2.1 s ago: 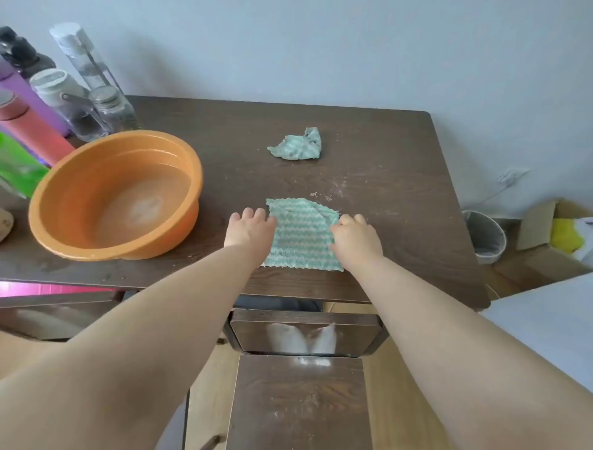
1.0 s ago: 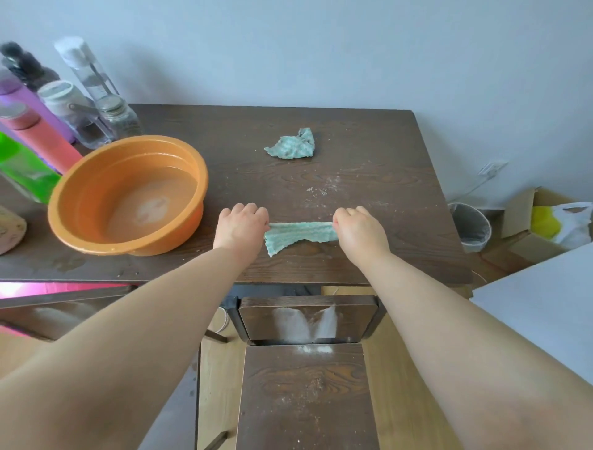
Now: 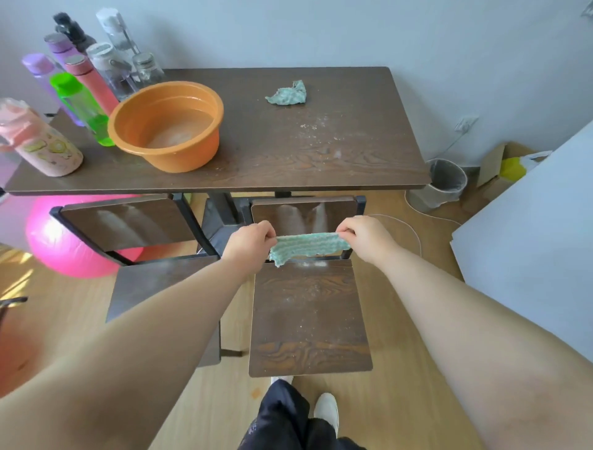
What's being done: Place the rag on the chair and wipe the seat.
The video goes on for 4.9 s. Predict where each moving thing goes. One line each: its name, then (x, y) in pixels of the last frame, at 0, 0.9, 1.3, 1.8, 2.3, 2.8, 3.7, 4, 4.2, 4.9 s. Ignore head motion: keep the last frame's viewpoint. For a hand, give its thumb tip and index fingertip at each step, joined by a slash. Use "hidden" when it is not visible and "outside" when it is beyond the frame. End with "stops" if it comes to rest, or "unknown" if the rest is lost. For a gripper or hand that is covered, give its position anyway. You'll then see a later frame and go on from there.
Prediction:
green and white striped rag: (309, 246) (310, 329) (308, 316) (308, 314) (309, 315) (297, 315) (286, 315) (283, 305) (271, 282) (258, 291)
left hand: (272, 235)/(271, 239) (285, 326)/(283, 329) (286, 300)/(285, 303) (285, 310)/(280, 296) (283, 320)/(275, 301) (276, 324)/(267, 305) (267, 324)/(257, 307) (260, 317)/(251, 301) (250, 307)/(240, 291) (241, 317)/(231, 303)
right hand: (344, 230)/(339, 233) (332, 322)/(331, 324) (329, 302)/(328, 304) (328, 305)/(334, 297) (329, 312)/(337, 311) (305, 312)/(307, 307) (283, 321)/(285, 305) (284, 308)/(283, 299) (275, 282)/(272, 274) (261, 295)/(256, 286)

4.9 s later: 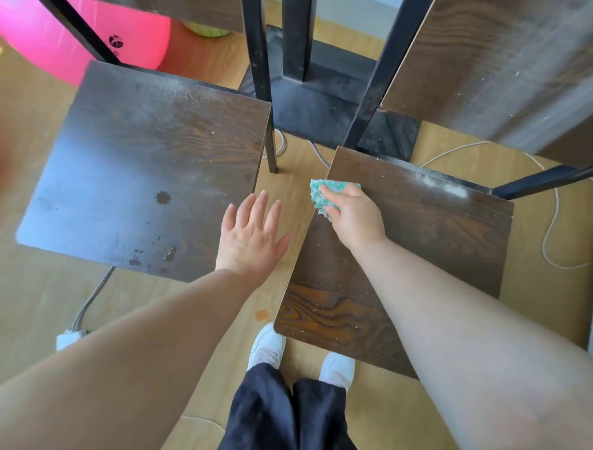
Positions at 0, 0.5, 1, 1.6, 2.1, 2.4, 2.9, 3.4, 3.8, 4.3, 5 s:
green and white striped rag: (327, 196) (298, 294) (307, 329) (421, 164) (368, 160) (361, 205) (348, 299) (357, 325) (445, 195) (418, 187) (351, 319)
left hand: (287, 232)/(275, 198) (265, 292)/(251, 258) (279, 306)/(265, 268) (326, 203)/(314, 170) (317, 215)/(305, 185) (311, 238)/(299, 207) (305, 297)/(294, 263) (320, 304)/(310, 270) (362, 229)/(351, 195) (344, 230)/(334, 199) (320, 300)/(309, 267)
right hand: (330, 204)/(325, 185) (304, 311)/(292, 290) (316, 340)/(302, 322) (432, 163)/(431, 149) (367, 166)/(365, 149) (353, 216)/(353, 201) (346, 312)/(341, 300) (359, 332)/(355, 318) (452, 189)/(451, 180) (420, 190)/(423, 173) (358, 334)/(348, 314)

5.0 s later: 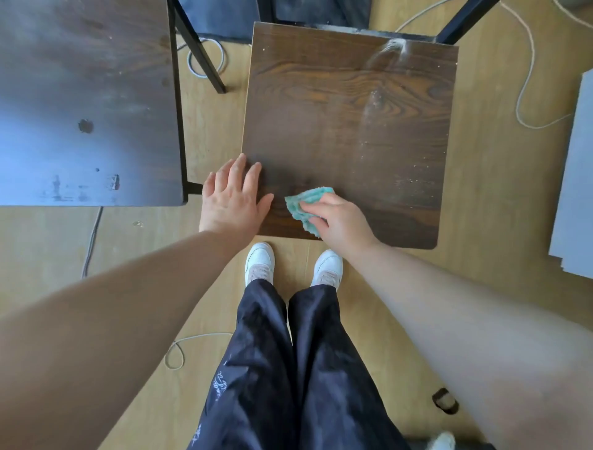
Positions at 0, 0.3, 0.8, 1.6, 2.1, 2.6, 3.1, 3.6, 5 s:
green and white striped rag: (306, 206) (304, 253) (352, 189) (394, 50) (357, 137) (338, 218) (337, 227) (435, 63) (357, 233)
left hand: (267, 191)/(252, 164) (271, 211)/(256, 181) (287, 178)/(272, 147) (300, 100)/(282, 71) (297, 139)/(281, 110) (299, 203)/(287, 173) (302, 198)/(291, 167) (330, 126)/(318, 93) (333, 219)/(327, 188)
right hand: (314, 218)/(303, 203) (307, 262)/(296, 253) (365, 190)/(360, 171) (397, 45)/(399, 34) (358, 147)/(353, 134) (341, 230)/(332, 219) (343, 230)/(335, 217) (455, 50)/(447, 36) (361, 242)/(351, 231)

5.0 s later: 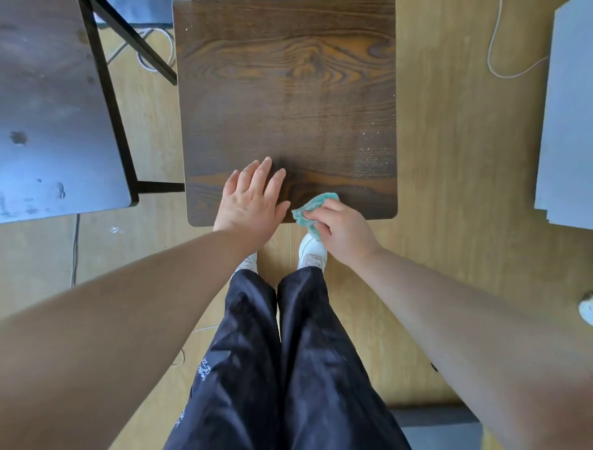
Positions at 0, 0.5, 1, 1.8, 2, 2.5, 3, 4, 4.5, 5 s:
green and white striped rag: (312, 212) (372, 76) (381, 17) (365, 161) (335, 201) (377, 125) (373, 89) (376, 208) (333, 205) (247, 216)
left hand: (283, 200)/(275, 169) (305, 114)/(295, 78) (329, 13)/outside (305, 152)/(298, 119) (305, 153)/(298, 118) (319, 86)/(311, 45) (323, 62)/(316, 23) (301, 152)/(298, 117) (281, 153)/(277, 118) (245, 145)/(238, 110)
right hand: (317, 220)/(307, 210) (382, 82)/(374, 65) (389, 25)/(382, 8) (372, 173)/(360, 163) (341, 213)/(330, 203) (388, 123)/(381, 103) (378, 96)/(369, 79) (385, 214)/(380, 197) (331, 217)/(329, 197) (249, 228)/(243, 212)

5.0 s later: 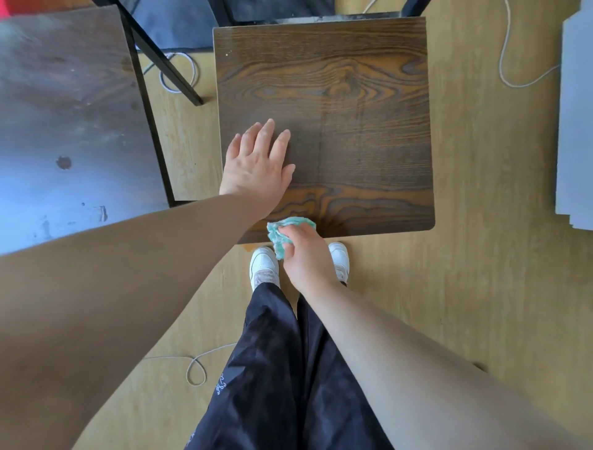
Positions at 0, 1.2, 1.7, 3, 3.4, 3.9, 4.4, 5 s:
green and white striped rag: (286, 233) (303, 220) (335, 213) (229, 240) (293, 202) (409, 117) (323, 73) (219, 48)
left hand: (287, 164)/(280, 130) (287, 158)/(282, 125) (266, 162)/(259, 129) (207, 202)/(194, 172) (204, 183)/(193, 153) (235, 147)/(225, 116) (217, 131)/(205, 103) (188, 127)/(174, 98)
right hand: (289, 244)/(282, 229) (304, 238)/(295, 220) (346, 222)/(336, 206) (230, 252)/(222, 246) (292, 207)/(290, 199) (419, 106)/(415, 100) (323, 68)/(327, 62) (217, 42)/(216, 31)

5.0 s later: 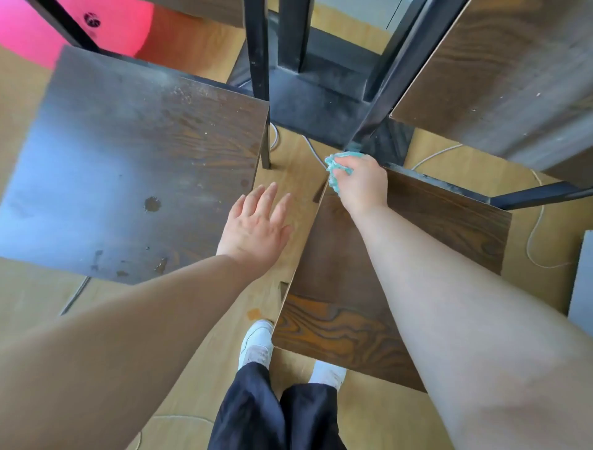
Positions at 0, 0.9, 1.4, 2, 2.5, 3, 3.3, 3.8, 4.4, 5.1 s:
green and white striped rag: (339, 168) (294, 304) (330, 365) (438, 316) (435, 298) (438, 297) (437, 296) (447, 282) (423, 296) (415, 292)
left hand: (287, 224)/(284, 192) (261, 295)/(256, 260) (298, 328)/(292, 289) (419, 302)/(405, 286) (414, 279)/(409, 284) (408, 274)/(403, 280) (395, 268)/(393, 275) (398, 256)/(394, 262) (375, 292)/(367, 293) (379, 283)/(363, 264)
right hand: (342, 164)/(342, 153) (291, 320)/(287, 305) (331, 376)/(327, 353) (447, 321)/(445, 305) (446, 299)/(442, 290) (463, 295)/(459, 287) (480, 295)/(479, 289) (503, 285)/(503, 277) (472, 325)/(466, 313) (459, 308)/(460, 306)

